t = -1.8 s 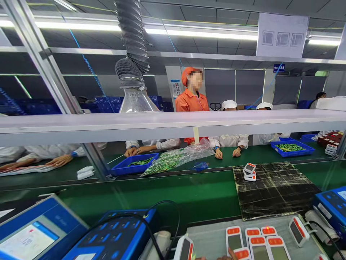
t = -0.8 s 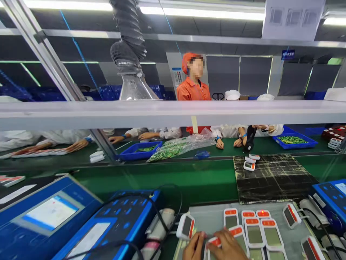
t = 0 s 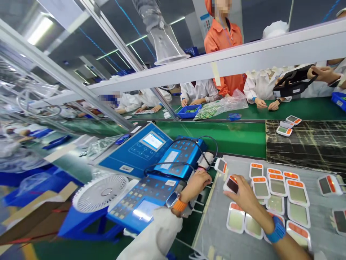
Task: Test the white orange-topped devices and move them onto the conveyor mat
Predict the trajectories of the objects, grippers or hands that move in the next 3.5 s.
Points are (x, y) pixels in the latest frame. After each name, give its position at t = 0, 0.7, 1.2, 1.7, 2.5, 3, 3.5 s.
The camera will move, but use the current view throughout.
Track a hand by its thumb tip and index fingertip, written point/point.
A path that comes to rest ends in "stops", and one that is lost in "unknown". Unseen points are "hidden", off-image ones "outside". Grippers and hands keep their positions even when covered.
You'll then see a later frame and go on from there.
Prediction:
white orange-topped device: (231, 185) (216, 183) (216, 182) stops
white orange-topped device: hidden (240, 190) (240, 190) (240, 190) (240, 190) (240, 187) (215, 208)
left hand: (211, 180)/(211, 182) (212, 177)/(212, 179) (210, 185)/(211, 184) (211, 184)/(212, 184) (211, 188)/(214, 174) (210, 190)/(211, 175) (204, 204)/(205, 208)
right hand: (227, 190)/(230, 175) (218, 172)/(213, 176) (219, 171)/(214, 175) unknown

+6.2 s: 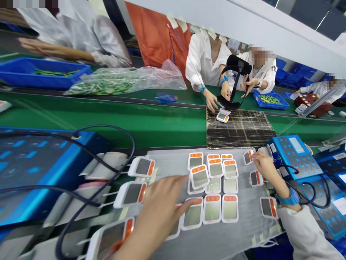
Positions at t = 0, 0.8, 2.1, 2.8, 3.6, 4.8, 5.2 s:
white orange-topped device: (249, 157) (249, 157) (243, 156) (225, 123) (226, 119) stops
white orange-topped device: (269, 207) (269, 207) (269, 207) (269, 207) (269, 207) (226, 133) (227, 130)
right hand: (254, 159)/(248, 158) (259, 156)/(251, 151) (268, 178)/(264, 183) (262, 176)/(262, 172) (281, 208)/(271, 203) (263, 194)/(260, 185) (234, 168)/(231, 161)

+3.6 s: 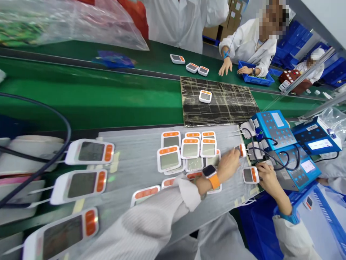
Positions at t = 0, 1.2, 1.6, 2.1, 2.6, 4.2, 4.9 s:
white orange-topped device: (250, 175) (205, 110) (206, 106) stops
white orange-topped device: (209, 148) (209, 148) (210, 149) (226, 144) (230, 133) (233, 133) (233, 134)
left hand: (241, 168)/(241, 158) (207, 115)/(203, 110) (212, 157)/(203, 140) (216, 151)/(223, 132) (224, 143)/(225, 128) (228, 144)/(230, 130) (228, 143)/(228, 130)
right hand: (259, 176)/(251, 173) (244, 166)/(242, 159) (216, 146)/(212, 139) (224, 135)/(221, 134) (233, 133)/(231, 135) (233, 134)/(231, 134) (233, 139)/(231, 138)

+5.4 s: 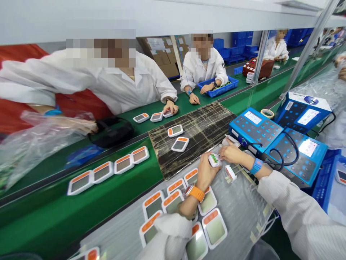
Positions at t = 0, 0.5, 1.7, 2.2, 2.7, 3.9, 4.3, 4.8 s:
white orange-topped device: (214, 160) (214, 160) hidden hidden (205, 175) stops
white orange-topped device: (140, 155) (140, 155) (133, 158) (156, 174) (200, 205) (168, 203) (165, 206) (165, 206)
white orange-topped device: (124, 164) (124, 164) (110, 168) (135, 184) (198, 225) (151, 233) (144, 218) (144, 218)
white orange-topped device: (103, 172) (103, 172) (73, 178) (79, 204) (143, 206) hidden (109, 255) (111, 253)
white orange-topped device: (81, 182) (81, 182) (19, 207) (11, 238) (79, 248) hidden hidden hidden
left hand: (219, 167)/(213, 154) (219, 166)/(214, 153) (113, 183)/(109, 163) (117, 208)/(114, 182) (169, 206)/(160, 180) unknown

